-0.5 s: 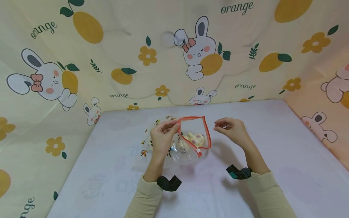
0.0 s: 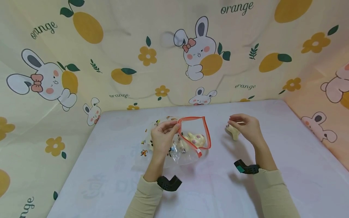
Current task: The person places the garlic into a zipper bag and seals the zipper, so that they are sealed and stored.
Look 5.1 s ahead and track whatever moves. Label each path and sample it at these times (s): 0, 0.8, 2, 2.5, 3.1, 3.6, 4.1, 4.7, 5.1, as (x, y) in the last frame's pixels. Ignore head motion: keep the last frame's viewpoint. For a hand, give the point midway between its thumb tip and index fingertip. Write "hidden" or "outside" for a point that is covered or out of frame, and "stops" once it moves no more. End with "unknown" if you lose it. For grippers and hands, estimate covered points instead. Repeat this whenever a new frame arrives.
right hand: (232, 119) (239, 120) (238, 125) stops

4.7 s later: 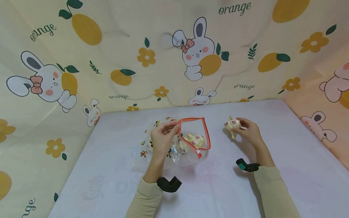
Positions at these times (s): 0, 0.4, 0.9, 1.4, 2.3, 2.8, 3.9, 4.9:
white garlic bulb with purple marks: (232, 125) (232, 124) (231, 123) (230, 122) (228, 120) (225, 120) (217, 123) (211, 129)
right hand: (237, 123) (237, 123) (237, 122) (235, 121) (232, 119) (229, 119) (220, 122) (215, 129)

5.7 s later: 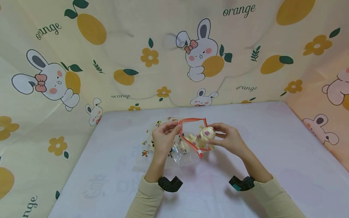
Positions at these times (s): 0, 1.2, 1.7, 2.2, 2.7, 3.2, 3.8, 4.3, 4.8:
white garlic bulb with purple marks: (207, 134) (199, 136) (196, 135) (190, 131) hidden hidden hidden hidden hidden
left hand: (183, 124) (183, 124) (183, 124) (182, 124) (185, 124) (190, 125) (197, 130) (201, 135) (205, 141)
right hand: (211, 134) (205, 136) (203, 135) (202, 137) (205, 139) (208, 143) (211, 149) (214, 155) (214, 167)

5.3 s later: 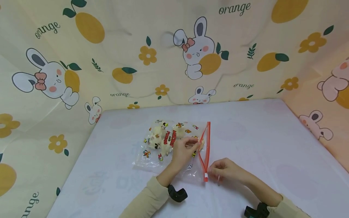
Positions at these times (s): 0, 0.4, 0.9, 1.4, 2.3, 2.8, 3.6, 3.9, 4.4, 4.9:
clear cartoon-printed zipper bag with red zip: (173, 148) (173, 148) (173, 148) (170, 143) (167, 139) stops
left hand: (202, 142) (199, 150) (199, 172) (200, 181) (203, 168) (202, 167) (202, 168) (203, 168) (203, 167) (203, 166)
right hand: (212, 173) (210, 178) (209, 180) (203, 173) (199, 166) (200, 167) (200, 168) (200, 165) (200, 161) (200, 161)

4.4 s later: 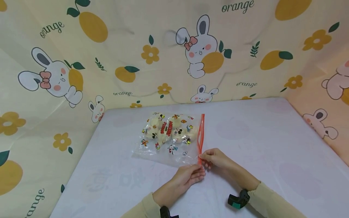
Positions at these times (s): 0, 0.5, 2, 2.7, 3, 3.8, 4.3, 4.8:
right hand: (203, 160) (202, 159) (202, 151) (203, 149) (202, 147) (203, 145) (204, 143) (204, 140)

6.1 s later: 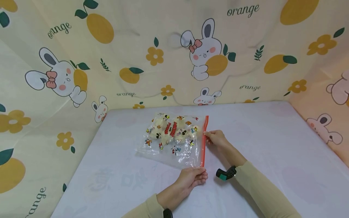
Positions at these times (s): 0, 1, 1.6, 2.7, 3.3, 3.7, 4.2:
right hand: (207, 135) (207, 132) (208, 131) (208, 129) stops

